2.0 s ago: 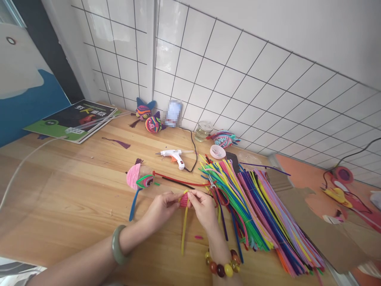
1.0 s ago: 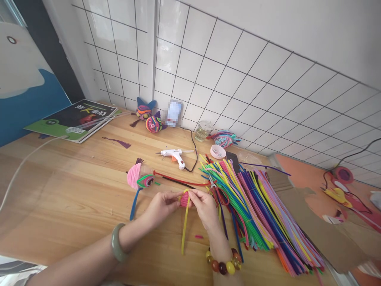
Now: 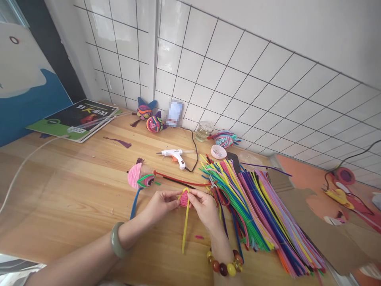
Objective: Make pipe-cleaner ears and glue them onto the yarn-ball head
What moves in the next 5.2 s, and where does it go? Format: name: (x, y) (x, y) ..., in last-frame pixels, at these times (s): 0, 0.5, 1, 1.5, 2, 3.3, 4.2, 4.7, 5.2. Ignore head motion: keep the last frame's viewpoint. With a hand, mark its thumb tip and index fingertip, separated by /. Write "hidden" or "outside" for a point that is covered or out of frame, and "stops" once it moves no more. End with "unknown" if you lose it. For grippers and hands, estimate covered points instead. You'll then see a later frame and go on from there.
small hot-pink pipe-cleaner ear: (185, 199) (184, 199) (184, 197) (182, 192) stops
bent yellow pipe cleaner: (187, 214) (187, 213) (186, 211) (186, 207) stops
left hand: (183, 203)/(186, 193) (183, 202)/(185, 192) (183, 200)/(185, 192) (181, 195)/(182, 188) (181, 196)/(183, 191) (180, 195)/(182, 184) (179, 196)/(182, 186) stops
right hand: (189, 194)/(184, 193) (188, 194)/(183, 192) (188, 194)/(183, 190) (186, 197)/(180, 191) (185, 197)/(181, 199) (187, 195)/(186, 182) (186, 197)/(183, 186) stops

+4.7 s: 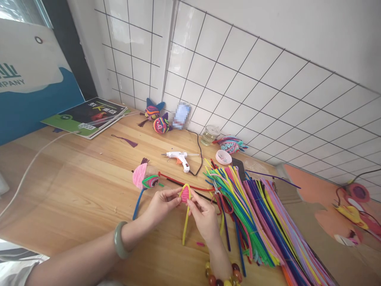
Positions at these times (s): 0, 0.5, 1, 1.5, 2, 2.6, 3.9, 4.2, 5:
small hot-pink pipe-cleaner ear: (185, 195) (185, 195) (185, 194) (185, 194) (186, 194) (186, 194) (186, 194) (186, 194) (190, 209)
bent yellow pipe cleaner: (188, 210) (188, 210) (188, 209) (188, 210) (189, 210) (189, 210) (187, 210) (188, 209) (194, 219)
left hand: (184, 199)/(185, 189) (184, 200)/(187, 191) (184, 199)/(187, 190) (185, 199)/(189, 192) (184, 199)/(187, 196) (183, 199)/(185, 196) (184, 199)/(184, 197) (184, 199)/(184, 198) (189, 209)/(186, 199)
right hand: (189, 201)/(188, 187) (190, 201)/(188, 188) (189, 201)/(189, 188) (190, 200)/(188, 189) (189, 200)/(186, 192) (190, 198)/(188, 206) stops

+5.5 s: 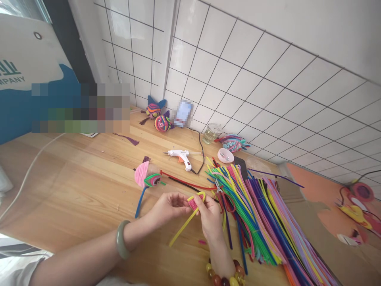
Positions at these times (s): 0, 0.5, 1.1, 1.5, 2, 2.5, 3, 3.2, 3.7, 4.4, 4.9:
small hot-pink pipe-cleaner ear: (193, 204) (190, 204) (189, 201) (193, 200) (187, 201) (185, 198) (188, 206) (192, 215) (188, 205) (181, 195) (180, 195)
bent yellow pipe cleaner: (192, 215) (186, 211) (185, 211) (185, 211) (182, 213) (184, 212) (181, 218) stops
white hot glue gun: (182, 156) (182, 156) (182, 156) (182, 156) (182, 156) (182, 156) (182, 156) (182, 156) (180, 155) (191, 156) (209, 169)
left hand: (193, 210)/(191, 204) (190, 200)/(190, 204) (185, 195)/(187, 198) (191, 207)/(192, 198) (189, 201)/(190, 202) (186, 196)/(186, 198) (189, 202)/(188, 206) (192, 211)/(191, 214) (186, 200)/(184, 202) (182, 191)/(180, 194) (182, 191)/(179, 195)
right hand: (196, 195)/(194, 201) (193, 196)/(189, 201) (193, 196)/(191, 200) (197, 194)/(194, 199) (191, 197)/(189, 195) (196, 198)/(193, 199) (201, 205)/(196, 203) (201, 198)/(198, 196) (182, 159)/(185, 165) (197, 162)/(192, 166) (210, 175)/(203, 177)

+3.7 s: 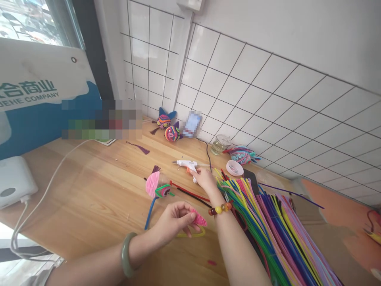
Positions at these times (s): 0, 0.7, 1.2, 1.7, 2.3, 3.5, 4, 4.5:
small hot-pink pipe-cleaner ear: (199, 219) (192, 208) (191, 208) (189, 205) (186, 198) stops
white hot glue gun: (190, 166) (205, 169) (222, 184) (220, 183) (213, 190) (214, 197) stops
left hand: (198, 214)/(195, 216) (193, 204)/(190, 207) (192, 204)/(190, 208) (189, 201)/(190, 206) (187, 195)/(186, 198) (190, 199)/(187, 200) stops
right hand: (191, 170)/(194, 176) (209, 174)/(203, 178) (222, 188)/(214, 190) (220, 188)/(213, 188) (213, 197)/(209, 200) (216, 205)/(213, 206) stops

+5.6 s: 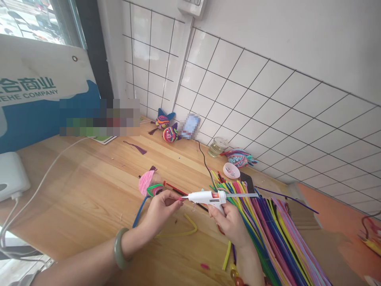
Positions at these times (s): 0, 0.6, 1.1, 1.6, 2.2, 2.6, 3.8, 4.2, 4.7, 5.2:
right hand: (210, 205)/(205, 206) (210, 205)/(207, 208) (211, 206)/(208, 208) (210, 205)/(207, 207) (210, 206)/(207, 208) (210, 206)/(206, 207) (211, 206)/(208, 208) (210, 207)/(207, 209) (210, 207)/(207, 208) (211, 204)/(213, 213)

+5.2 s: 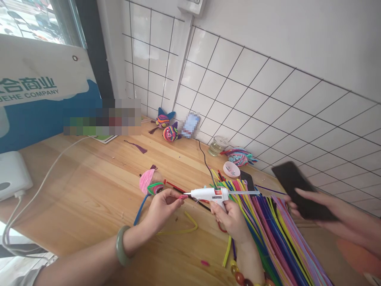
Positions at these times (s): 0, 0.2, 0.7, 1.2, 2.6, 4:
small hot-pink pipe-cleaner ear: (182, 197) (183, 197) (184, 199) (185, 198) (193, 211) (191, 214)
bent yellow pipe cleaner: (185, 230) (185, 230) (185, 230) (185, 230) (194, 219) (191, 206)
white hot glue gun: (211, 195) (213, 194) (211, 186) (206, 188) (210, 186) (210, 186)
left hand: (186, 199)/(183, 200) (187, 199)/(184, 199) (187, 201)/(182, 202) (184, 198)/(180, 200) (193, 211)/(188, 212) (193, 211)/(188, 212)
right hand: (211, 201)/(213, 211) (214, 200)/(212, 211) (212, 189)/(207, 193) (208, 193)/(206, 195) (201, 209)/(196, 211) (197, 209)/(193, 213)

